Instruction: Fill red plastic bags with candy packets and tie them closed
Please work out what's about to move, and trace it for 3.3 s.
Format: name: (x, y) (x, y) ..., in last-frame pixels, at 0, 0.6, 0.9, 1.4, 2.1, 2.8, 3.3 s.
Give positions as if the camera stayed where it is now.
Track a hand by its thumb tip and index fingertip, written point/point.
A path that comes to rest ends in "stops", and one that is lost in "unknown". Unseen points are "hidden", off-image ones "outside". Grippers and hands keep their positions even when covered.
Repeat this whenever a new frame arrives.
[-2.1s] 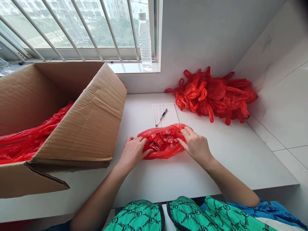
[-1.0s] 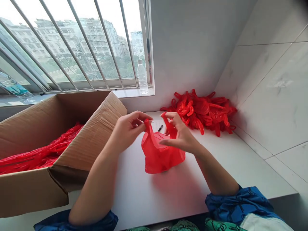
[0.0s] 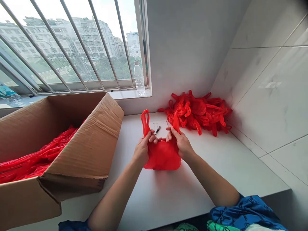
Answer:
red plastic bag of candy: (163, 155) (161, 160) (161, 163) (160, 161) (161, 166) stops
left hand: (154, 132)/(156, 135) (163, 145)/(164, 148) (164, 146)/(161, 146) (145, 146)/(146, 143) (161, 161)/(160, 148) (160, 167)/(159, 152) (154, 160)/(155, 159)
right hand: (171, 129)/(166, 130) (167, 132)/(158, 140) (162, 145)/(161, 142) (178, 158)/(172, 155) (159, 167)/(159, 144) (159, 171)/(157, 153) (167, 158)/(166, 161)

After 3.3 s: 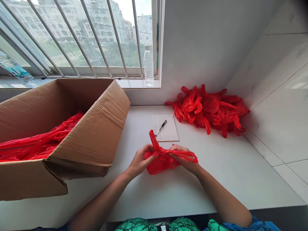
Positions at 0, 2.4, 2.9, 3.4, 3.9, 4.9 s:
red plastic bag of candy: (163, 161) (87, 103) stops
red plastic bag of candy: hidden hidden (212, 108) (198, 113) (161, 149) (161, 150)
left hand: (157, 154)/(158, 152) (153, 172)/(155, 173) (157, 164)/(158, 167) (151, 151)/(154, 152) (157, 142)/(159, 139) (154, 141)/(155, 142)
right hand: (170, 154)/(168, 156) (194, 114)/(191, 120) (208, 98)/(210, 97) (213, 104)/(209, 105) (165, 142)/(162, 139) (172, 140)/(172, 141)

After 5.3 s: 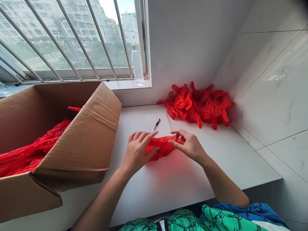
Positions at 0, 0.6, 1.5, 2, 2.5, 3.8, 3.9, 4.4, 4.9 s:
red plastic bag of candy: (161, 148) (157, 150) (163, 153) (163, 154) (163, 155) stops
red candy packet with black and white lettering: hidden hidden hidden hidden (156, 145) (160, 142) (159, 144) (169, 138) (168, 151)
left hand: (156, 146)/(157, 135) (133, 151)/(134, 152) (153, 157)/(149, 154) (159, 150)/(155, 146) (155, 145)/(155, 137) (151, 145)/(150, 139) (152, 144)/(150, 138) (153, 149)/(153, 150) (152, 156)/(155, 152)
right hand: (171, 142)/(172, 138) (177, 142)/(174, 140) (175, 154)/(173, 147) (167, 143)/(161, 141) (159, 146)/(158, 144) (165, 140)/(162, 137) (164, 142)/(161, 139) (168, 140)/(167, 136) (172, 148)/(164, 151)

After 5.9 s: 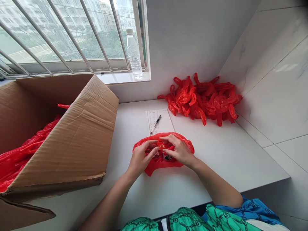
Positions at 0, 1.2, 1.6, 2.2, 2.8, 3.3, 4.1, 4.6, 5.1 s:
red plastic bag of candy: (163, 153) (164, 152) (164, 152) (163, 152) (163, 152) (163, 151) (162, 146) (166, 151) (163, 146)
red candy packet with black and white lettering: (167, 157) (167, 157) (167, 157) (167, 157) (166, 150) (163, 150) hidden hidden hidden
left hand: (158, 149)/(158, 143) (154, 147)/(156, 139) (158, 152)/(157, 135) (155, 150)/(154, 150) (155, 155)/(155, 151) (141, 156)/(139, 153) (126, 130)/(116, 118) (161, 130)/(161, 123) (159, 124)/(162, 115)
right hand: (164, 150)/(159, 140) (167, 143)/(162, 140) (163, 147)/(159, 140) (168, 146)/(163, 144) (169, 148)/(165, 144) (198, 157)/(195, 158) (202, 102)/(202, 107) (156, 134)/(155, 116) (169, 115)/(161, 124)

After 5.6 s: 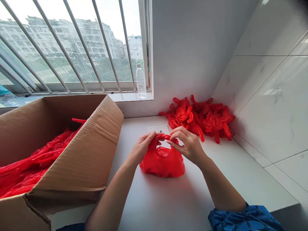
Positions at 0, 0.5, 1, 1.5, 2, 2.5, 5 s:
red plastic bag of candy: (162, 160) (163, 165) (163, 169) (163, 172) (162, 172) (162, 172) (84, 125)
left hand: (157, 133)/(164, 136) (144, 141)/(140, 133) (165, 161)/(166, 153) (162, 168)/(163, 158) (162, 167)/(163, 159) (162, 167)/(163, 160) (88, 115)/(85, 116)
right hand: (169, 142)/(170, 142) (195, 180)/(193, 180) (161, 170)/(162, 147) (160, 175)/(160, 155) (162, 174)/(161, 155) (161, 175)/(160, 154) (167, 169)/(167, 175)

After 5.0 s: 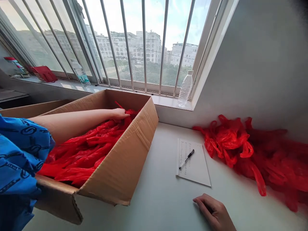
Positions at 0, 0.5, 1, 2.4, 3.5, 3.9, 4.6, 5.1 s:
red plastic bag of candy: (229, 138) (229, 138) (227, 135) (186, 182) (187, 185) (196, 183) (197, 194) (188, 188)
right hand: (198, 202)/(196, 209) (198, 189)/(193, 192) (227, 133)/(226, 128) (198, 186)/(199, 181) (211, 187)/(208, 186) (225, 192)/(225, 182) outside (233, 210)/(226, 214)

